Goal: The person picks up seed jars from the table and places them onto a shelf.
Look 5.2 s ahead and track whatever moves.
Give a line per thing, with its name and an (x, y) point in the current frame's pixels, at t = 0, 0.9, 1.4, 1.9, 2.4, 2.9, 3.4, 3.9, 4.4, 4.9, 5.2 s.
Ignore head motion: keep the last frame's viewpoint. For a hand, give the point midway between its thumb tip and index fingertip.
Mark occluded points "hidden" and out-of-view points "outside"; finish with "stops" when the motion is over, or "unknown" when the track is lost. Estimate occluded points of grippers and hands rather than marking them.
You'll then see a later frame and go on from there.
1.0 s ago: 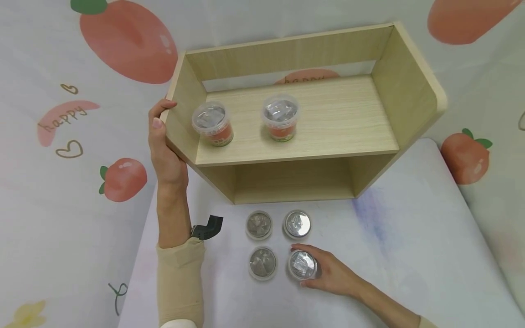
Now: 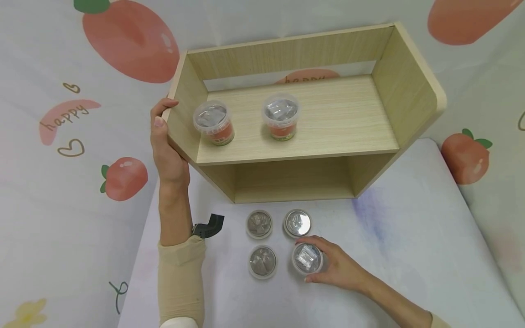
clear seed jar with orange label: (308, 259) (317, 236) (323, 229) (331, 217) (333, 204) (344, 176) (351, 142) (350, 117) (344, 107) (339, 109) (339, 108)
right hand: (299, 262) (309, 239) (315, 230) (324, 217) (326, 205) (339, 175) (350, 139) (351, 108) (345, 97) (340, 97) (341, 96)

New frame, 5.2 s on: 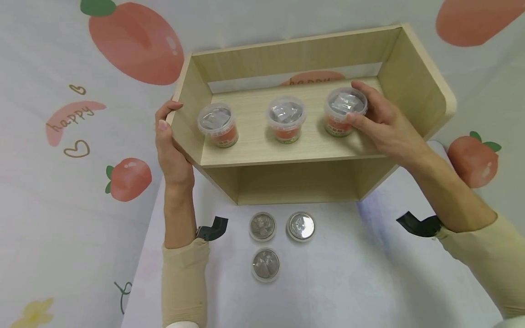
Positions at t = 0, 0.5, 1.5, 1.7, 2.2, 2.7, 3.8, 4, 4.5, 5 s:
left hand: (168, 111) (166, 109) (161, 123) (165, 128) (188, 158) (214, 181) (245, 213) (248, 217) (251, 219) (256, 221)
right hand: (347, 98) (353, 94) (392, 77) (402, 74) (442, 56) (447, 65) (437, 75) (435, 76) (433, 81) (434, 81)

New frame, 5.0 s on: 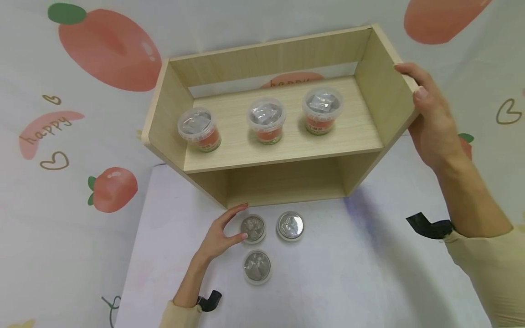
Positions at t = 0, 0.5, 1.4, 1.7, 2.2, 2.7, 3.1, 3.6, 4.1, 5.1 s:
clear seed jar with orange label: (253, 229) (253, 229) (252, 228) (252, 228) (250, 223) (246, 212) (247, 202) (247, 195) (247, 189) (248, 186)
left hand: (244, 223) (250, 229) (253, 229) (253, 228) (251, 221) (246, 210) (248, 201) (247, 194) (247, 187) (248, 183)

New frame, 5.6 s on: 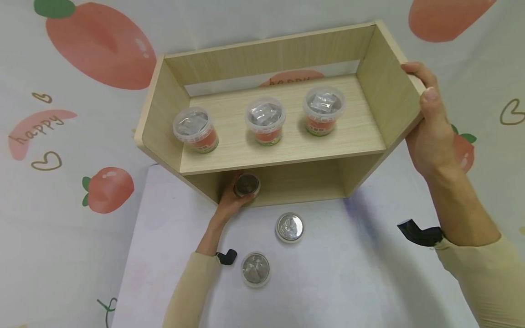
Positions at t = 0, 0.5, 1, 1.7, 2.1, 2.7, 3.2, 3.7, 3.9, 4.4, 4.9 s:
left hand: (246, 183) (242, 183) (242, 185) (248, 200) (251, 214) (252, 233) (257, 250) (260, 264) (260, 269) (261, 272) (262, 273)

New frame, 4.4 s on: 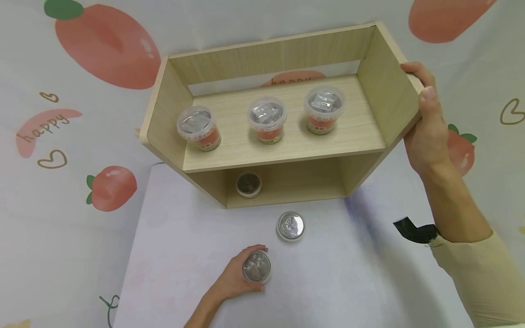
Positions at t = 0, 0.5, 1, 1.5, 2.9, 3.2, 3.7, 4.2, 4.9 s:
clear seed jar with orange label: (257, 267) (257, 268) (256, 263) (255, 257) (263, 214) (266, 206) (275, 198) (280, 184) (287, 179)
left hand: (262, 270) (263, 271) (263, 267) (261, 259) (266, 215) (269, 207) (278, 197) (283, 181) (289, 176)

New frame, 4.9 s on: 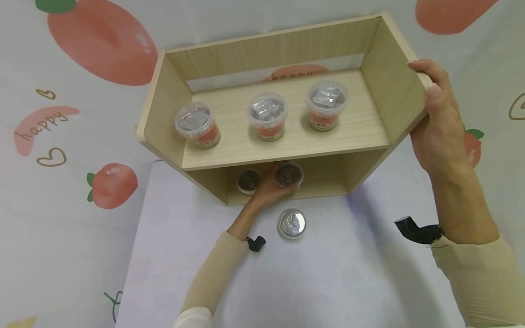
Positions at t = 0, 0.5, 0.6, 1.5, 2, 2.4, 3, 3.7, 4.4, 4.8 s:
left hand: (291, 173) (290, 174) (288, 174) (286, 175) (284, 175) (276, 180) (272, 197) (280, 216) (290, 225) (292, 225)

